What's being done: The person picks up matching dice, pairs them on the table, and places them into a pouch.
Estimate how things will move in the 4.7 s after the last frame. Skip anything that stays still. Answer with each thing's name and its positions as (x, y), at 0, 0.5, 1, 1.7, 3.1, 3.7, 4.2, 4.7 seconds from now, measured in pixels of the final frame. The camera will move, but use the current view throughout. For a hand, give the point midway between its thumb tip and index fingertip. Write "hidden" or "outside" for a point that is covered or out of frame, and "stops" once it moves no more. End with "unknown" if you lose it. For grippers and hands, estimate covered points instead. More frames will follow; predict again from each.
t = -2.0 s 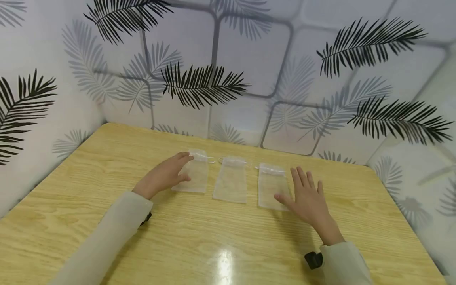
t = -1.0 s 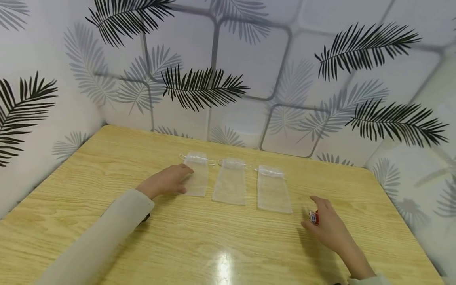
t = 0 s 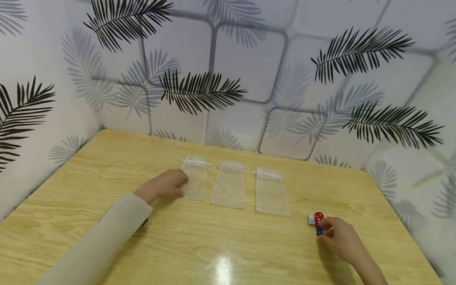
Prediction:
blue die: (320, 232) (317, 231) (317, 234) (310, 230) (244, 217) (227, 226) (225, 232) (225, 240)
right hand: (313, 226) (311, 225) (311, 229) (303, 225) (243, 213) (229, 221) (227, 227) (226, 234)

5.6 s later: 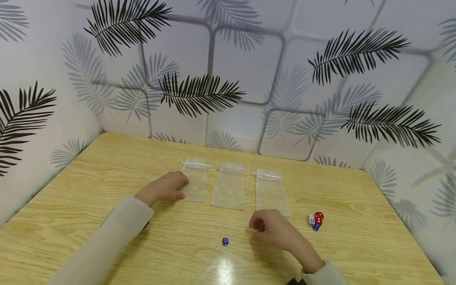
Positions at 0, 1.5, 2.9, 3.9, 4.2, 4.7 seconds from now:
blue die: (316, 227) (316, 227) (315, 229) (288, 225) (274, 225) (254, 228)
right hand: (252, 226) (310, 223) (309, 224) (283, 222) (271, 221) (253, 224)

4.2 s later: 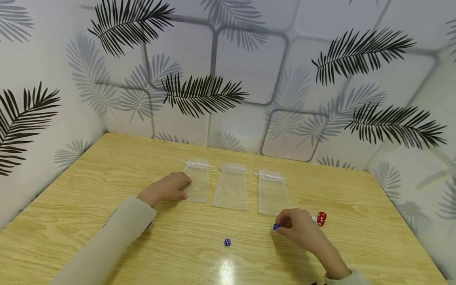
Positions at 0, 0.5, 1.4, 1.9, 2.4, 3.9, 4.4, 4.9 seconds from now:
blue die: (276, 226) (256, 230) (238, 241) stops
sheer white drawstring pouch: (195, 181) (195, 181) (195, 181) (195, 181) (195, 181) (197, 175) (199, 174) (209, 172)
left hand: (194, 186) (195, 186) (195, 185) (194, 185) (195, 186) (190, 176) (195, 179) (202, 179)
right hand: (274, 222) (256, 225) (238, 235) (238, 236) (240, 231) (243, 189) (245, 188) (247, 186)

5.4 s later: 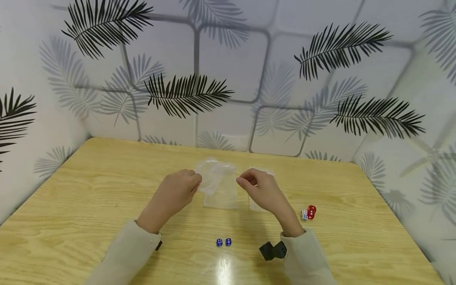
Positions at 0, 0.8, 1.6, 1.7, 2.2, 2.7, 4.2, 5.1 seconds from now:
sheer white drawstring pouch: (210, 176) (229, 188) (235, 192) (235, 193) (237, 190) (235, 189) (227, 192) (228, 189)
left hand: (201, 183) (216, 191) (224, 197) (224, 197) (225, 190) (215, 171) (221, 178) (227, 183)
right hand: (238, 177) (246, 168) (247, 170) (248, 169) (249, 167) (245, 170) (236, 175) (232, 179)

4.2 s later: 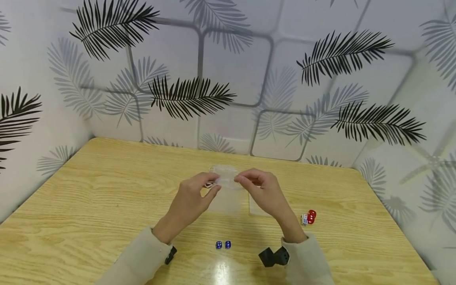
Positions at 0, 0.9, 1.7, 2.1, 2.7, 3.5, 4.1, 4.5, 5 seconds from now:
blue die: (228, 245) (228, 245) (228, 245) (228, 245) (228, 245) (228, 245) (228, 245) (228, 244) (231, 235)
right hand: (237, 177) (233, 181) (233, 181) (233, 182) (238, 189) (229, 218) (226, 235) (227, 238) (231, 229)

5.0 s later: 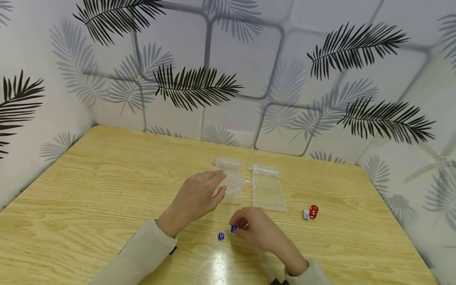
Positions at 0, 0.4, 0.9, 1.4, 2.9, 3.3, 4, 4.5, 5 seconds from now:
blue die: (234, 228) (239, 216) (246, 199) (242, 189) (228, 187) stops
right hand: (234, 222) (238, 211) (245, 196) (242, 185) (240, 184) (241, 186) (243, 202) (231, 219) (224, 225)

